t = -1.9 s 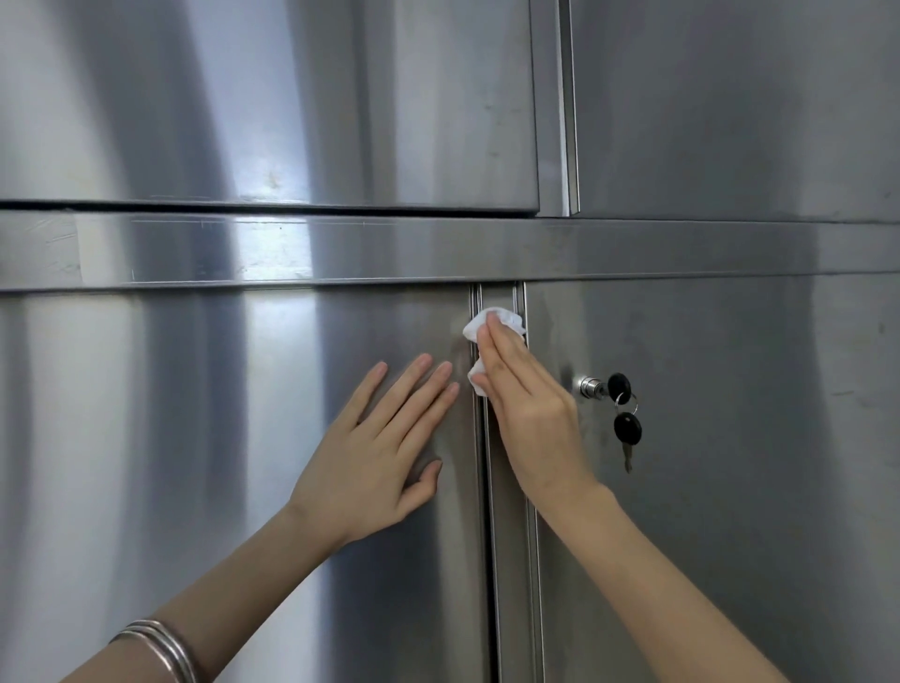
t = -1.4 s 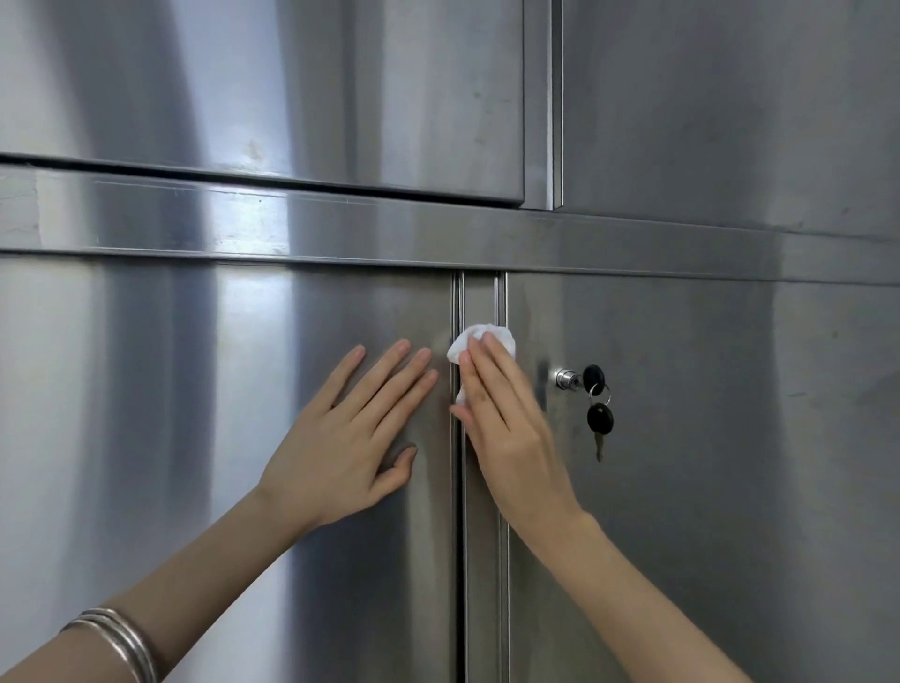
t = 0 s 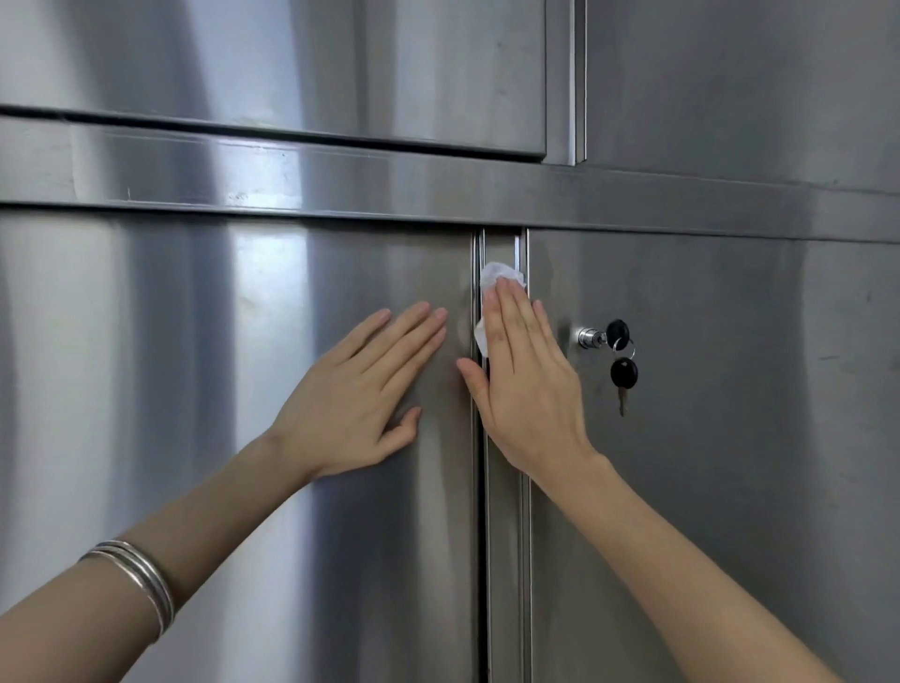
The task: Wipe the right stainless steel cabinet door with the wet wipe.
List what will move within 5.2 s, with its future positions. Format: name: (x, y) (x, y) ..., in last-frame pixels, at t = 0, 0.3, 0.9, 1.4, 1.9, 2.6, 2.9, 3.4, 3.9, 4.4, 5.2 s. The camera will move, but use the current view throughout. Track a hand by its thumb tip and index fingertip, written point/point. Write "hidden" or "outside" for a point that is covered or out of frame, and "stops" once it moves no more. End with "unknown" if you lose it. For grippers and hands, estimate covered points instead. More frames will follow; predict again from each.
white wet wipe: (498, 296) (501, 357) (505, 601) outside outside outside outside outside outside outside outside
left hand: (414, 395)/(434, 317) (411, 472)/(424, 388) (442, 642)/(456, 550) outside/(477, 625) outside/(506, 637) outside/(506, 639) outside/(507, 644) outside outside outside (895, 573)/(892, 520)
right hand: (463, 346)/(496, 288) (479, 410)/(502, 355) (496, 659)/(505, 601) outside outside outside outside outside outside outside outside

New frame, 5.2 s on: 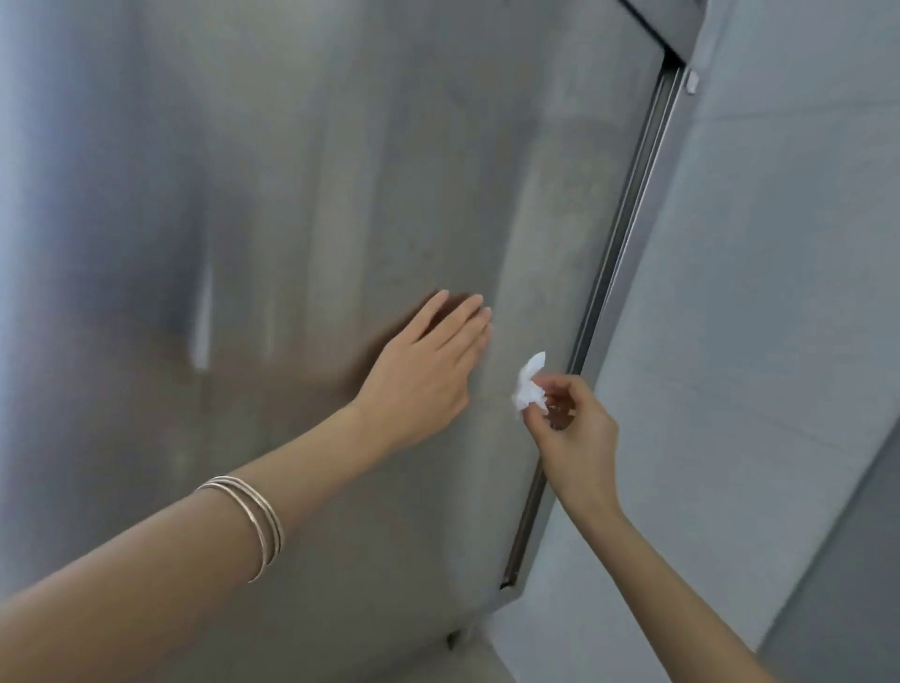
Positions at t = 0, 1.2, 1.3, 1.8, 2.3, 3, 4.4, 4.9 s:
white wet wipe: (530, 387) (659, 201) (658, 203) (652, 108) (662, 95) (654, 107) (660, 82) (645, 135)
left hand: (457, 375)/(476, 323) (569, 197)/(594, 139) (572, 199)/(595, 143) (570, 199)/(591, 143) (565, 201)/(582, 149) (574, 192)/(584, 149) (598, 165)/(617, 98) (600, 169)/(610, 110)
right hand: (525, 403)/(531, 385) (646, 217)/(668, 198) (651, 218)/(666, 202) (650, 133)/(646, 123) (653, 124)/(652, 109) (649, 118)/(649, 112) (660, 91)/(657, 78) (639, 145)/(642, 130)

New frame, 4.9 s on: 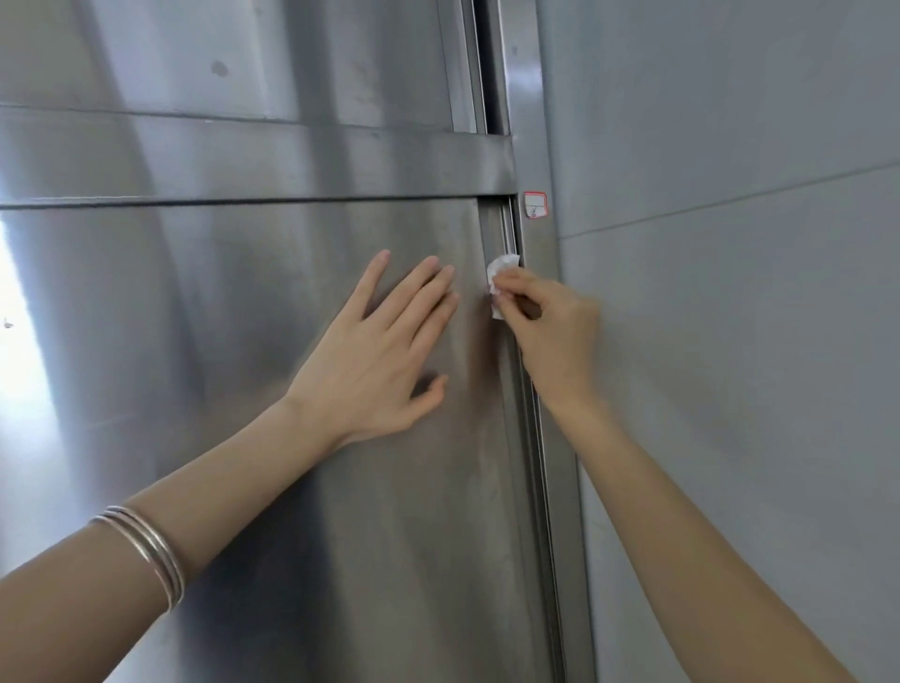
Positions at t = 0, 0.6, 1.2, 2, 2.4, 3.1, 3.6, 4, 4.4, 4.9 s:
white wet wipe: (502, 283) (522, 468) (525, 490) (548, 664) (548, 653) (547, 671) (548, 674) outside outside outside
left hand: (441, 368)/(435, 288) (457, 520)/(466, 436) (458, 516)/(467, 433) (483, 631)/(495, 542) (477, 622)/(496, 540) outside/(509, 646) outside/(516, 647) outside/(513, 649) outside/(508, 653) outside
right hand: (500, 295)/(497, 279) (527, 476)/(522, 473) (541, 498)/(527, 497) outside (560, 664)/(547, 660) (556, 677)/(544, 667) (556, 679)/(550, 675) outside outside outside

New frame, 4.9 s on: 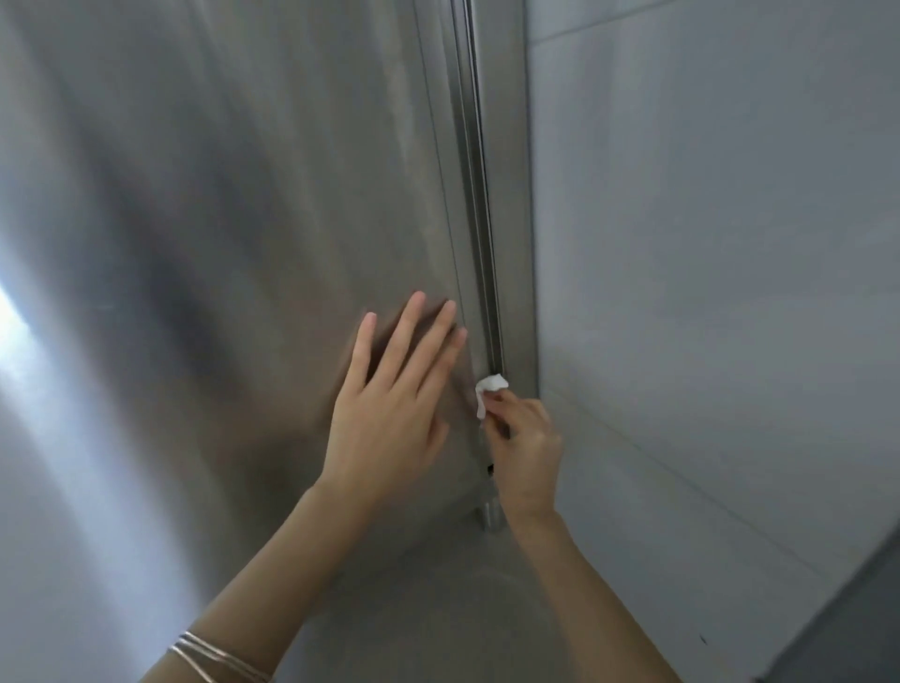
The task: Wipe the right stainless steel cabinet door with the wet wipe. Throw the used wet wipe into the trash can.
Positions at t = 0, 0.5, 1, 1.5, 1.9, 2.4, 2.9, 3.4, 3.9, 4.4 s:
white wet wipe: (489, 393) (495, 432) (500, 455) (492, 406) (513, 411) (565, 61) hidden hidden hidden hidden
left hand: (427, 397)/(448, 321) (427, 414)/(461, 350) (433, 416)/(461, 350) (433, 416)/(457, 350) (427, 453)/(448, 382) (392, 82)/(378, 179) unknown
right hand: (484, 421)/(484, 399) (491, 447)/(491, 439) (493, 468)/(493, 466) (487, 428)/(487, 420) (527, 430)/(524, 430) (635, 98)/(624, 12) unknown

